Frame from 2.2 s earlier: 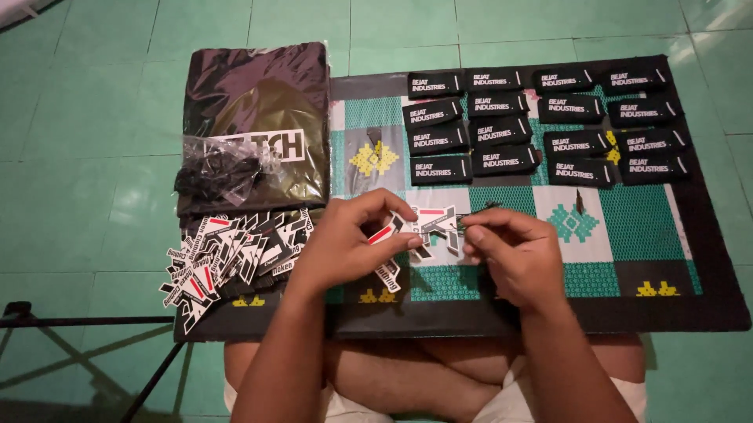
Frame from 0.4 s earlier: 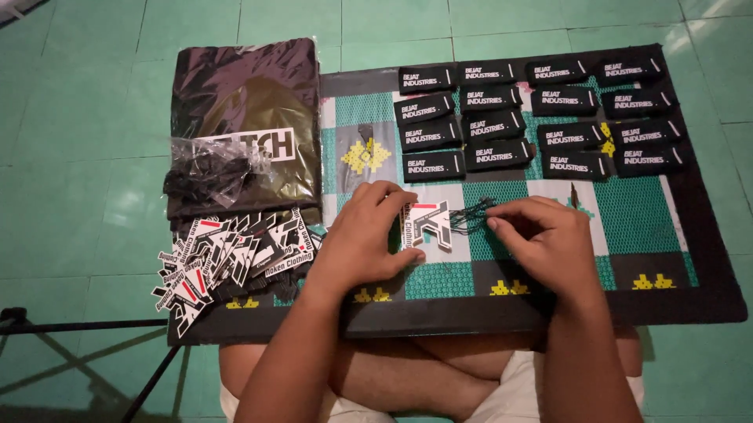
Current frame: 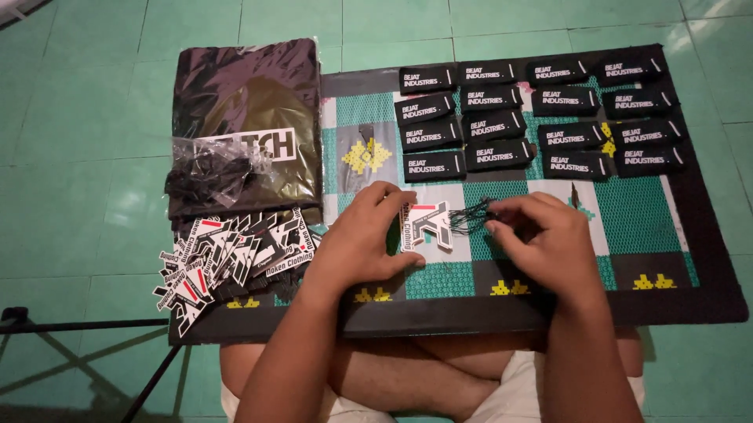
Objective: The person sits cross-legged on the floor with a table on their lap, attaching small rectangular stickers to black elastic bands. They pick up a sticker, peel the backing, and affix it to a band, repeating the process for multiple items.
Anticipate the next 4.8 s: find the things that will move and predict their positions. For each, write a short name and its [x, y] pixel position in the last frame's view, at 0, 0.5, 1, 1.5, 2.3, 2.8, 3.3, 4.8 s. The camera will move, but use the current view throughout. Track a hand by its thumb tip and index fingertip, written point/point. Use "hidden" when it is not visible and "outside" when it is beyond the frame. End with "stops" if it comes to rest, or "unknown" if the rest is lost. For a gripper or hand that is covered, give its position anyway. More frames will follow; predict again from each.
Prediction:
left hand: [417, 261]/[414, 197] [394, 244]/[405, 193] [402, 242]/[414, 196] [402, 243]/[413, 197] [409, 257]/[408, 203] [409, 258]/[408, 202] [369, 265]/[369, 206] [210, 323]/[182, 280]
right hand: [494, 225]/[490, 208] [457, 244]/[458, 221] [458, 244]/[457, 223] [458, 240]/[457, 223] [453, 252]/[450, 214] [446, 258]/[451, 217] [466, 236]/[476, 205] [506, 236]/[473, 202]

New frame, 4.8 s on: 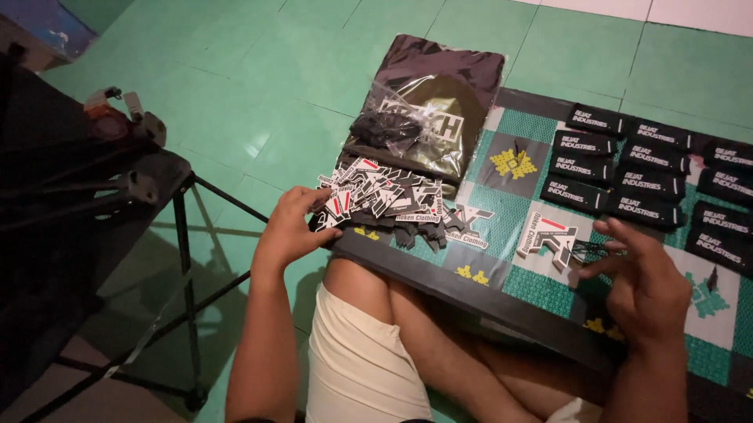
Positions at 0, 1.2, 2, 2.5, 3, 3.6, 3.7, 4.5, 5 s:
white, black and red K-shaped tag: [334, 210] [335, 204] [559, 202] [596, 214] [565, 212] [548, 201] stops
left hand: [336, 234]/[333, 193] [349, 230]/[343, 179] [584, 237]/[582, 169] [622, 250]/[621, 189] [599, 222]/[576, 207] [582, 202]/[579, 202] [583, 201]/[578, 201] [578, 204]/[571, 202] [575, 205]/[571, 190]
right hand: [629, 273]/[614, 225] [616, 249]/[610, 222] [606, 265]/[597, 225] [589, 255]/[591, 253] [601, 241]/[604, 240] [609, 234]/[612, 230] [610, 234]/[612, 228] [609, 246]/[612, 237] [620, 237]/[621, 232]

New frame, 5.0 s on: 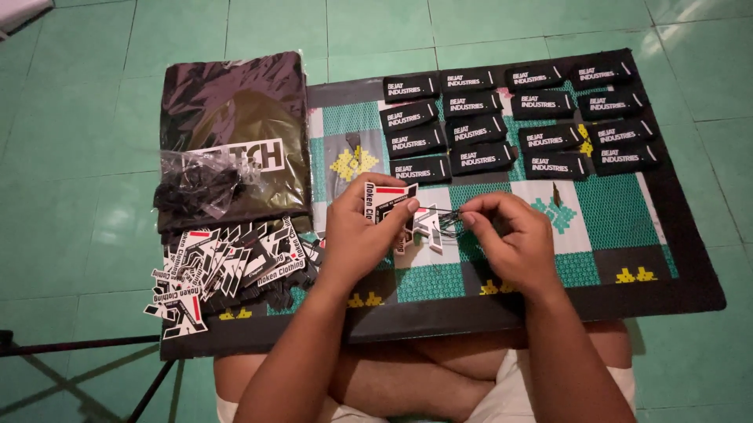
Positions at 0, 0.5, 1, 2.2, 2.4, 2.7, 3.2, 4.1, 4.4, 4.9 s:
white, black and red K-shaped tag: [391, 207] [413, 222] [416, 225] stops
left hand: [413, 203]/[404, 188] [417, 219]/[398, 192] [421, 223]/[396, 189] [382, 236]/[396, 201] stops
right hand: [467, 212]/[466, 206] [480, 203]/[478, 201] [475, 206]/[470, 203] [442, 258]/[437, 214] [445, 251]/[438, 213] [442, 243]/[435, 212] [439, 254]/[433, 212] [445, 246]/[438, 209] [450, 237]/[438, 207] [448, 240]/[438, 212]

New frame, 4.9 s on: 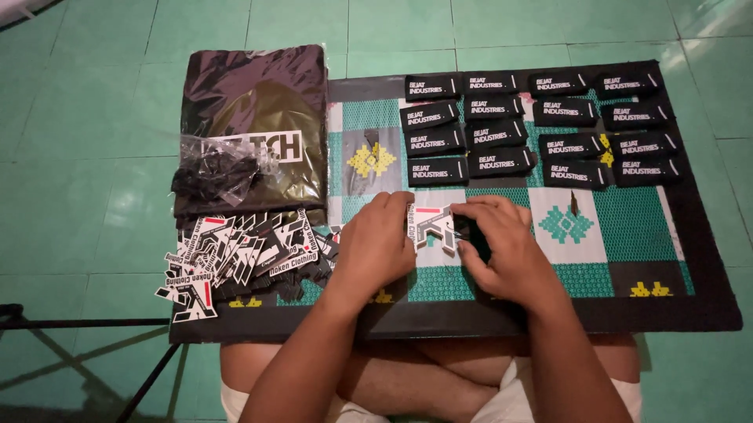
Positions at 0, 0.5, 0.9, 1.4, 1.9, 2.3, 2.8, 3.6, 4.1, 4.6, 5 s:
white, black and red K-shaped tag: [209, 230] [209, 230] [209, 230] [209, 230] [226, 234] [227, 235] [328, 228] [273, 186] [324, 196] [400, 224] [409, 231]
left hand: [400, 235]/[409, 201] [399, 232]/[408, 199] [333, 252]/[322, 214] [219, 244]/[200, 245] [213, 244]/[210, 236] [212, 244]/[202, 249] [321, 243]/[299, 240] [276, 205]/[263, 205] [317, 210]/[308, 210] [397, 241]/[379, 249] [403, 245]/[383, 257]
right hand: [463, 242]/[455, 213] [465, 242]/[456, 213] [469, 244]/[459, 211] [472, 245]/[461, 212] [472, 245]/[464, 210] [471, 243]/[464, 210] [469, 241]/[467, 211] [379, 308]/[374, 295] [346, 303]/[364, 298] [440, 237]/[442, 241] [440, 230]/[442, 235]

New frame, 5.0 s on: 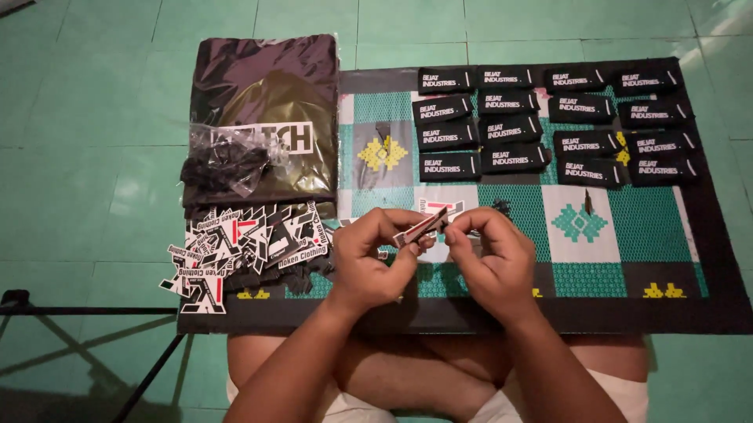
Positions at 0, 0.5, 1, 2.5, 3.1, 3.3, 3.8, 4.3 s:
white, black and red K-shaped tag: [422, 228] [424, 232] [430, 236] [418, 233] [421, 241] [414, 237] [407, 241] [391, 222]
left hand: [416, 242]/[396, 253] [416, 246]/[400, 258] [419, 250]/[407, 263] [406, 242]/[391, 253] [409, 246]/[392, 257] [403, 243]/[384, 249] [401, 244]/[379, 248] [379, 230]/[360, 235]
right hand: [453, 227]/[455, 233] [449, 227]/[453, 232] [452, 231]/[453, 235] [455, 234]/[453, 222] [455, 237]/[457, 236] [459, 235]/[457, 239] [446, 245]/[442, 245] [465, 235]/[467, 234]

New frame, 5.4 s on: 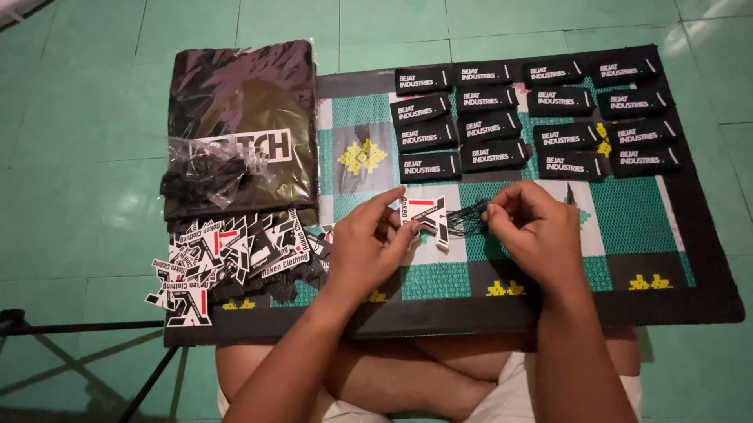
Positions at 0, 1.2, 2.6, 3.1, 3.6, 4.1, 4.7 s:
white, black and red K-shaped tag: [224, 242] [224, 242] [224, 242] [224, 242] [224, 242] [221, 244] [211, 230]
left hand: [413, 223]/[401, 190] [389, 229]/[397, 196] [388, 242]/[395, 201] [193, 274]/[180, 237] [191, 276]/[186, 216] [205, 265]/[189, 236] [211, 239]/[196, 221]
right hand: [492, 210]/[492, 210] [471, 229]/[468, 199] [451, 257]/[447, 213] [463, 248]/[453, 208] [468, 249]/[458, 204] [467, 249]/[461, 204] [464, 240]/[463, 200]

